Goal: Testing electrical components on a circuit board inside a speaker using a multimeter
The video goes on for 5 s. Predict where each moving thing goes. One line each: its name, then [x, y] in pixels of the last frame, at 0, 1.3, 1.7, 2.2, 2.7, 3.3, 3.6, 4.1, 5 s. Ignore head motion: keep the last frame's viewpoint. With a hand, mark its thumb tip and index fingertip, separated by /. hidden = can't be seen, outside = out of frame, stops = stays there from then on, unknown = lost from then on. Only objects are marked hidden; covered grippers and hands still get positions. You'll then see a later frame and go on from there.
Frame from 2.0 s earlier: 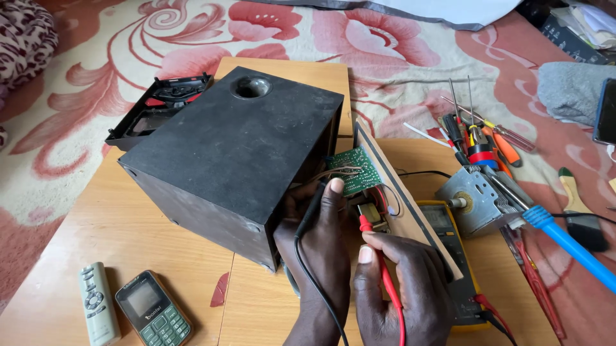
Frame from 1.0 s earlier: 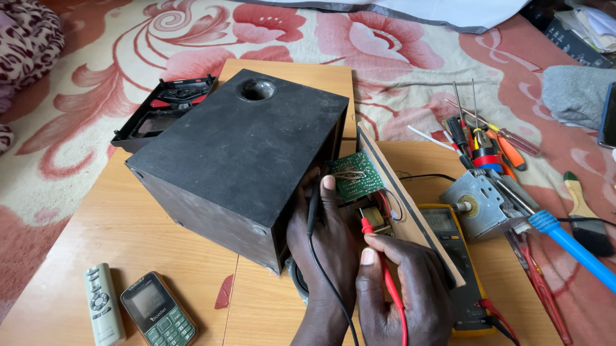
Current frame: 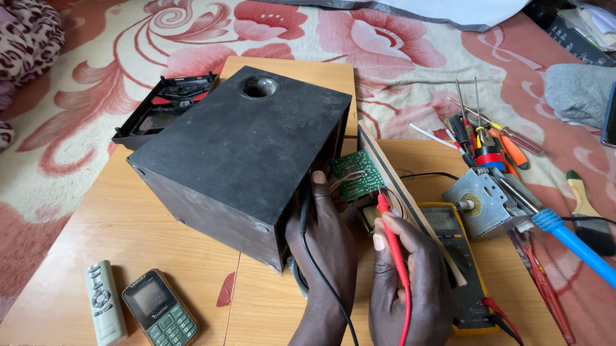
red multimeter probe: [386, 213] [366, 209] [370, 213] [374, 216] [377, 217] [375, 217] [374, 217] [372, 216] [377, 214]
black multimeter probe: [306, 205] [308, 202] [308, 201] [308, 201] [308, 202] [308, 201] [309, 201] [304, 202] [340, 192]
left hand: [316, 175]/[342, 190] [321, 183]/[324, 178] [322, 186]/[322, 187] [317, 181]/[321, 178] [317, 183]/[323, 179] [318, 180]/[319, 175] [320, 181]/[318, 171] [314, 173]/[329, 179] [355, 181]/[341, 159]
right hand: [378, 238]/[385, 220] [367, 230]/[364, 206] [370, 231]/[369, 210] [378, 232]/[377, 217] [379, 231]/[378, 218] [378, 231]/[376, 219] [378, 232]/[375, 219] [376, 232]/[375, 218] [381, 231]/[382, 215]

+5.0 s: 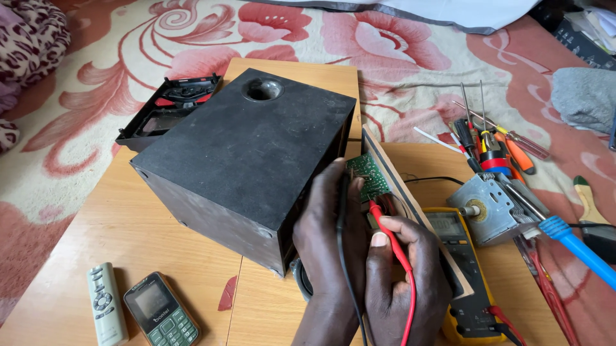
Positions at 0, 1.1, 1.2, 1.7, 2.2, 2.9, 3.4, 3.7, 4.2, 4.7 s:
red multimeter probe: [380, 220] [379, 222] [380, 223] [373, 225] [378, 210] [359, 206] [352, 204] [350, 204] [363, 199] [366, 205]
black multimeter probe: [343, 197] [341, 192] [341, 190] [342, 187] [329, 190] [316, 204] [308, 212] [307, 210] [312, 207] [314, 213]
wooden speaker panel with green circuit board: [409, 203] [407, 206] [408, 206] [401, 207] [404, 210] [392, 216] [384, 219] [385, 218] [399, 214] [406, 219]
left hand: [357, 186]/[344, 164] [353, 180]/[334, 160] [355, 183]/[340, 159] [359, 179]/[350, 174] [342, 172]/[351, 171] [353, 212]/[334, 185] [329, 200]/[341, 209] [327, 188]/[343, 194] [334, 182]/[339, 177] [334, 189]/[340, 183]
right hand: [384, 238]/[385, 220] [381, 240]/[380, 225] [381, 240]/[380, 224] [374, 242]/[374, 226] [380, 229]/[381, 207] [363, 216]/[363, 199] [357, 225]/[356, 200] [355, 223]/[352, 198] [369, 218]/[369, 196] [374, 222]/[370, 202]

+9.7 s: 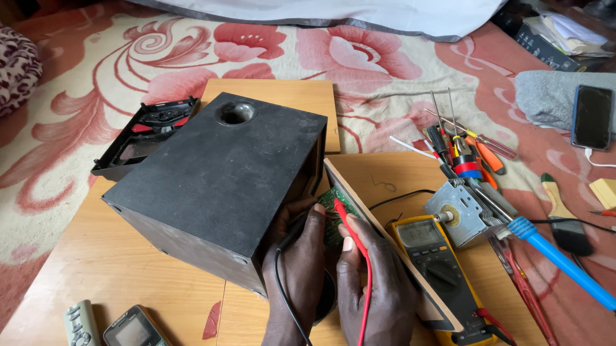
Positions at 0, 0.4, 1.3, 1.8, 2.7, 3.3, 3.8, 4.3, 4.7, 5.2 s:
right hand: [352, 241]/[352, 218] [353, 240]/[353, 217] [352, 240]/[352, 217] [339, 237]/[336, 217] [345, 237]/[342, 220] [341, 235]/[334, 215] [342, 234]/[335, 214] [343, 233]/[338, 214] [340, 235]/[333, 215] [344, 230]/[339, 215]

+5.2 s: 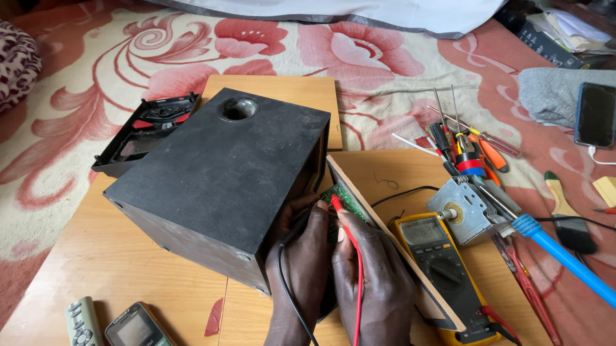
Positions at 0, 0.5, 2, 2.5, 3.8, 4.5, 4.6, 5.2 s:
red multimeter probe: [342, 217] [342, 217] [345, 232] [343, 249] [339, 294] [341, 303] [342, 301] [348, 298]
black multimeter probe: [294, 229] [294, 228] [294, 227] [291, 227] outside [278, 329] [279, 324] [256, 341]
wooden speaker panel with green circuit board: [385, 234] [385, 233] [379, 232] [366, 233] [362, 252] stops
small round speaker driver: hidden hidden hidden hidden [314, 315] [312, 309] [312, 307] [309, 303]
left hand: [319, 205]/[324, 198] [319, 204]/[325, 197] [317, 206]/[327, 203] [312, 210]/[317, 219] [287, 314]/[311, 289] [283, 294]/[289, 283] [282, 291]/[288, 280] [264, 298]/[274, 296]
right hand: [348, 227]/[344, 211] [347, 230]/[343, 212] [344, 251]/[341, 233] [338, 282]/[331, 258] [335, 302]/[329, 286] [340, 309]/[333, 295] [341, 308]/[335, 294] [346, 314]/[341, 289]

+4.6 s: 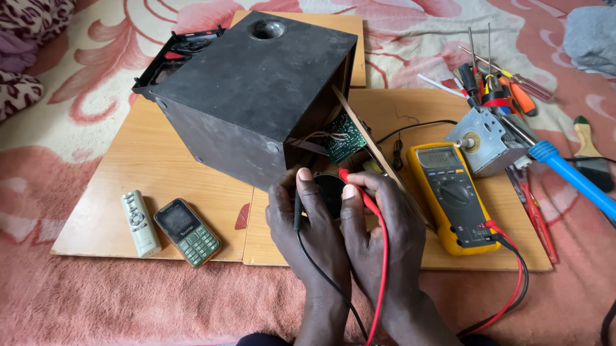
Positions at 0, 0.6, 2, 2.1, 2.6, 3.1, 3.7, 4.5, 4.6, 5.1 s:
red multimeter probe: [354, 185] [359, 188] [377, 169] [381, 166] [390, 160] [386, 169] [378, 171] [385, 178] [385, 178] [387, 167]
black multimeter probe: [297, 208] [278, 222] [284, 224] [282, 224] [292, 232] [300, 222] [308, 207] [316, 200] [319, 197] [338, 196]
wooden speaker panel with green circuit board: [376, 151] [376, 151] [396, 130] [400, 127] [413, 121] stops
small round speaker driver: [327, 195] [324, 196] [337, 184] [338, 183] [331, 186] [333, 184] [338, 178] [345, 177] [346, 177] [357, 171]
left hand: [302, 178]/[307, 176] [285, 190]/[294, 189] [289, 185]/[299, 186] [288, 185]/[300, 186] [283, 193]/[301, 195] [299, 192]/[304, 185] [318, 191]/[316, 171] [328, 181]/[326, 164] [327, 179]/[328, 163] [342, 156]/[347, 151]
right hand: [353, 189]/[348, 180] [356, 200]/[353, 181] [379, 175]/[373, 165] [386, 172]/[378, 164] [401, 164]/[389, 157] [398, 162]/[387, 171] [379, 165]/[370, 165] [369, 169]/[366, 154] [369, 169]/[367, 154] [387, 161]/[376, 155]

